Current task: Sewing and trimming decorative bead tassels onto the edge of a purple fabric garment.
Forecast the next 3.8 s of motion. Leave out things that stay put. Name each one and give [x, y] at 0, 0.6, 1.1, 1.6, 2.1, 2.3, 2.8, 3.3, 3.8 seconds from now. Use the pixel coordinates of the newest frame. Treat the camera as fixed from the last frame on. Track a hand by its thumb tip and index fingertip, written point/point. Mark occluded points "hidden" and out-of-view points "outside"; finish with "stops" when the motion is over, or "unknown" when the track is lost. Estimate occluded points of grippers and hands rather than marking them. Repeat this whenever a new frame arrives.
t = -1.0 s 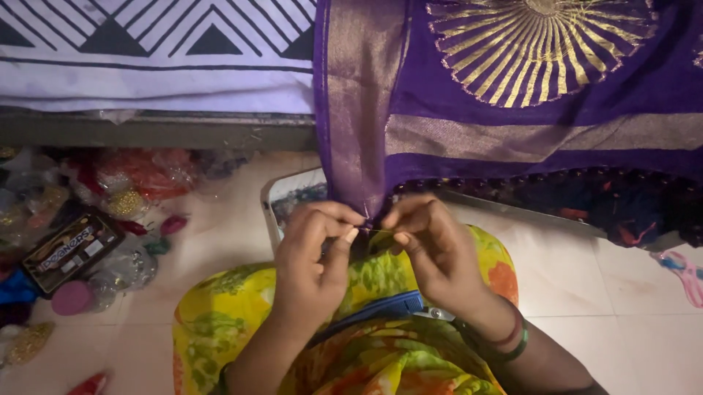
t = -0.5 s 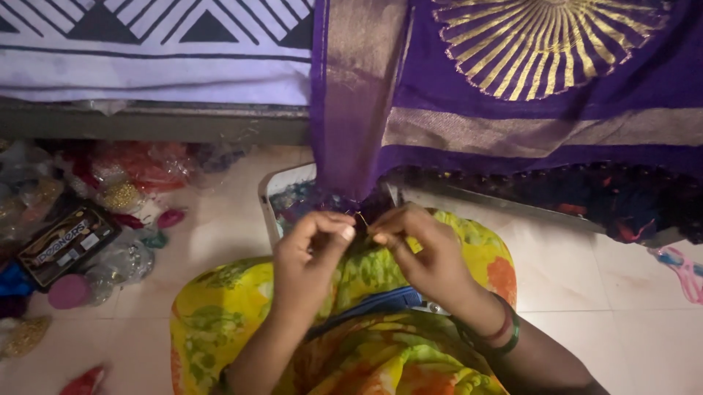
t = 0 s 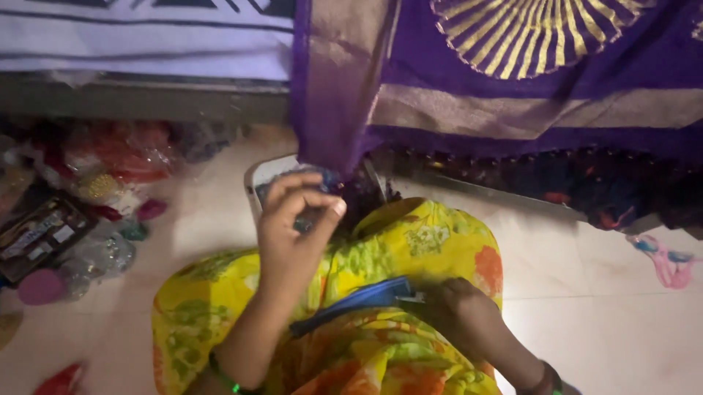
black-handled metal scissors: [422, 298] [469, 313] [441, 287] [408, 257] [443, 238] [464, 222] [438, 220] [399, 208] [422, 216]
purple saree with gold pattern and tassels: [494, 77] [480, 66] [476, 61] [480, 69] [486, 55] [489, 54] [499, 57] [507, 55] [509, 59]
left hand: [340, 205]/[331, 206] [325, 184]/[318, 191] [316, 184]/[308, 184] [311, 196]/[303, 204] [318, 160]/[317, 148] [328, 161]/[331, 153] [324, 179]/[332, 178] [325, 188]/[337, 187] [314, 190]/[322, 190]
right hand: [427, 314]/[425, 289] [487, 337]/[478, 310] [467, 336]/[475, 321] [455, 299]/[459, 286] [471, 279]/[482, 269] [487, 259]/[494, 253] [465, 269]/[477, 237] [436, 256]/[433, 192] [452, 256]/[465, 231]

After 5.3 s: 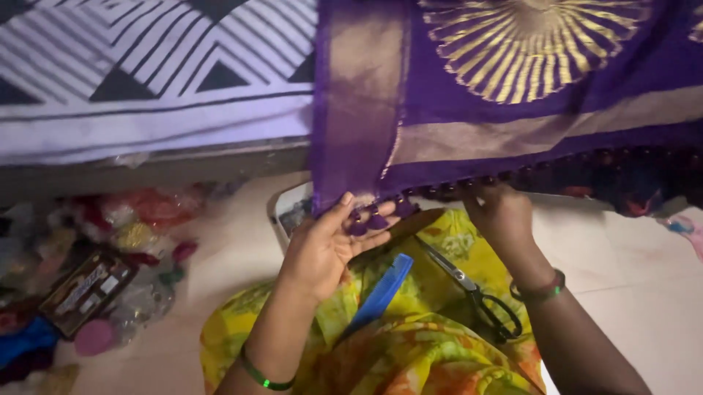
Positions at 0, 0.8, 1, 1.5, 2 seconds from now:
purple saree with gold pattern and tassels: [494, 108] [497, 117] [497, 115] [509, 119] [497, 110]
dark purple thread bundle: hidden [472, 222] [508, 228] [513, 268] [513, 268]
left hand: [344, 198]/[375, 201] [358, 208]/[385, 213] [369, 220]/[386, 215] [371, 214]/[375, 217] [385, 197]/[383, 191]
right hand: [460, 189]/[466, 190] [492, 216]/[492, 210] [539, 216]/[537, 208] [481, 301]/[472, 289] [487, 340]/[489, 316]

